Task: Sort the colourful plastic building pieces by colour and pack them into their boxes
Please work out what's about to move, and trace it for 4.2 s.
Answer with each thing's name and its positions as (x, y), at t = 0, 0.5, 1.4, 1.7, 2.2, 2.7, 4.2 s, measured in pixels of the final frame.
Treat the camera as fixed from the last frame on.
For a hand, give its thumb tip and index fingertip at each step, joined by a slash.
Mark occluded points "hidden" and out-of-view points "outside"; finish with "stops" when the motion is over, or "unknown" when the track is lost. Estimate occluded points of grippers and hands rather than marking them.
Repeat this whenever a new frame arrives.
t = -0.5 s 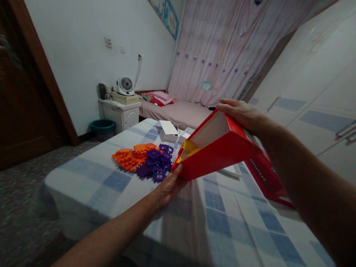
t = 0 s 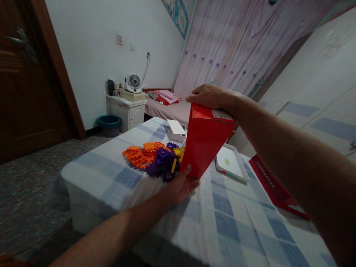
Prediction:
red shoebox base: (205, 141) (206, 137) (243, 213) (251, 193) (235, 167) (225, 150) (225, 149)
bunch of yellow building pieces: (178, 157) (168, 165) stops
left hand: (190, 165)/(193, 168) (192, 166)/(196, 167) (194, 169)/(197, 169) (196, 171)/(201, 174) (197, 174)/(203, 180) (201, 176)/(204, 180) (203, 183)/(201, 184)

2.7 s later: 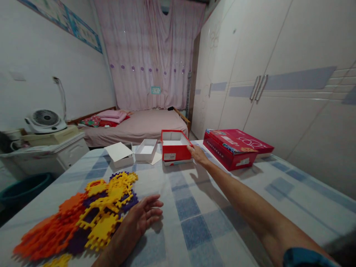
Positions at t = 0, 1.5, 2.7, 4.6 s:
crimson shoebox with hinged lid: (229, 150) (225, 150) (234, 187) hidden
left hand: (149, 198)/(159, 198) (153, 205)/(158, 203) (245, 214)/(245, 210) (212, 253)/(208, 223)
right hand: (188, 146)/(187, 147) (237, 155)/(238, 153) (257, 213)/(248, 209) unknown

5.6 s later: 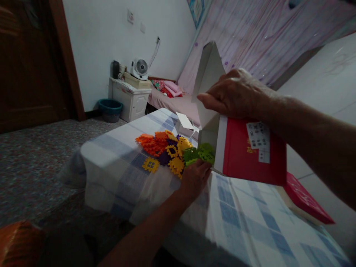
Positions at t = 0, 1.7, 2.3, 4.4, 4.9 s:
crimson shoebox with hinged lid: (245, 145) hidden (280, 184) (258, 166) (258, 166)
flat magenta box lid: (307, 199) (307, 199) (307, 199) (306, 191) (312, 191)
bunch of green building pieces: (199, 155) (188, 160) stops
left hand: (209, 169)/(211, 167) (244, 200)/(254, 194) (215, 193)/(220, 194) (222, 202)/(230, 202) (225, 204)/(231, 202)

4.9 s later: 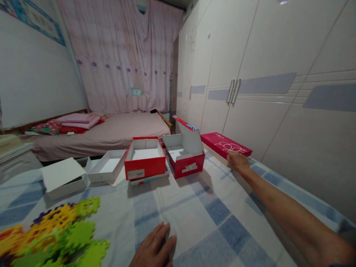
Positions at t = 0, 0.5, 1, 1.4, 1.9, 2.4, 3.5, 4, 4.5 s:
flat magenta box lid: (225, 145) (226, 146) (227, 146) (241, 141) (233, 122) hidden (202, 163) stops
shallow beige box tray: (219, 156) (219, 156) (219, 156) (219, 156) (219, 156) (219, 156) (292, 217) outside hidden
bunch of teal building pieces: hidden hidden hidden (223, 151) (223, 151) (223, 151) (278, 193) (244, 194) (186, 195)
left hand: (166, 254)/(173, 238) (164, 253)/(172, 238) (165, 248)/(172, 237) (166, 254)/(174, 239) (167, 254)/(174, 238) (168, 255)/(174, 237) (169, 259)/(177, 240) outside/(182, 242) outside
right hand: (228, 156)/(227, 154) (231, 157)/(233, 153) (227, 155)/(231, 152) (259, 141)/(261, 138) (236, 143)/(236, 145) unknown

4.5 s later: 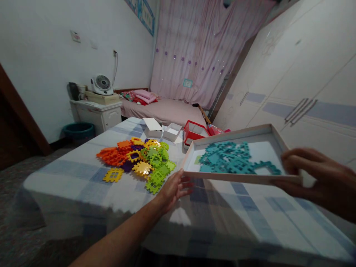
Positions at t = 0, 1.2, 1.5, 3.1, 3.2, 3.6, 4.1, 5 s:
shallow beige box tray: (236, 156) (180, 110) (198, 121) hidden (266, 166) stops
bunch of yellow building pieces: (139, 159) (139, 159) (139, 159) (139, 159) (139, 159) (139, 159) (145, 162) (170, 147)
bunch of green building pieces: (159, 165) (159, 165) (159, 165) (159, 165) (159, 165) (159, 165) (159, 165) (186, 187)
bunch of teal building pieces: (231, 159) (165, 160) (165, 160) (165, 160) (165, 160) (165, 160) (165, 160) (205, 178)
bunch of orange building pieces: (113, 154) (113, 154) (113, 154) (113, 154) (113, 154) (117, 154) (134, 144) (159, 153)
bunch of purple building pieces: (128, 166) (128, 166) (128, 166) (128, 166) (128, 166) (128, 166) (145, 146) (169, 161)
left hand: (183, 170)/(188, 174) (176, 157)/(181, 159) (183, 162)/(189, 162) (197, 186)/(201, 185) (187, 179)/(193, 176) (112, 148)/(97, 145) (144, 148)/(138, 142) (207, 167)/(205, 160)
right hand: (281, 186)/(293, 182) (181, 103)/(201, 105) (192, 146)/(213, 136) unknown

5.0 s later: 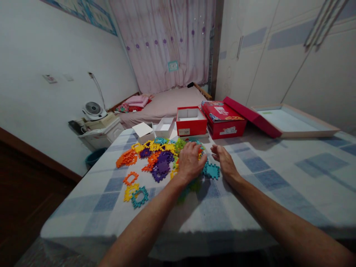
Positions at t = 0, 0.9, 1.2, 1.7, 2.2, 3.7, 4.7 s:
bunch of yellow building pieces: (159, 149) (180, 175) (184, 174) (193, 179) (203, 181) (203, 180) (211, 173)
bunch of green building pieces: (188, 185) (175, 183) (176, 186) (219, 205) stops
bunch of teal building pieces: (209, 167) (199, 181) (195, 184) (202, 195) (213, 198) (213, 198) (221, 193)
bunch of orange building pieces: (150, 159) (173, 162) (176, 163) (185, 164) (182, 164) (185, 168) (192, 160)
bunch of purple building pieces: (161, 165) (164, 166) (165, 171) (173, 181) (177, 185) (177, 185) (192, 176)
left hand: (206, 155)/(203, 147) (139, 146)/(140, 144) (150, 146)/(149, 141) (187, 142)/(189, 137) (171, 133)/(173, 133) (197, 145)/(198, 141) (201, 194)/(193, 162)
right hand: (219, 146)/(211, 146) (223, 146)/(217, 148) (219, 146)/(214, 148) (218, 147)/(213, 146) (224, 146)/(217, 146) (217, 147)/(212, 147) (225, 144)/(219, 145)

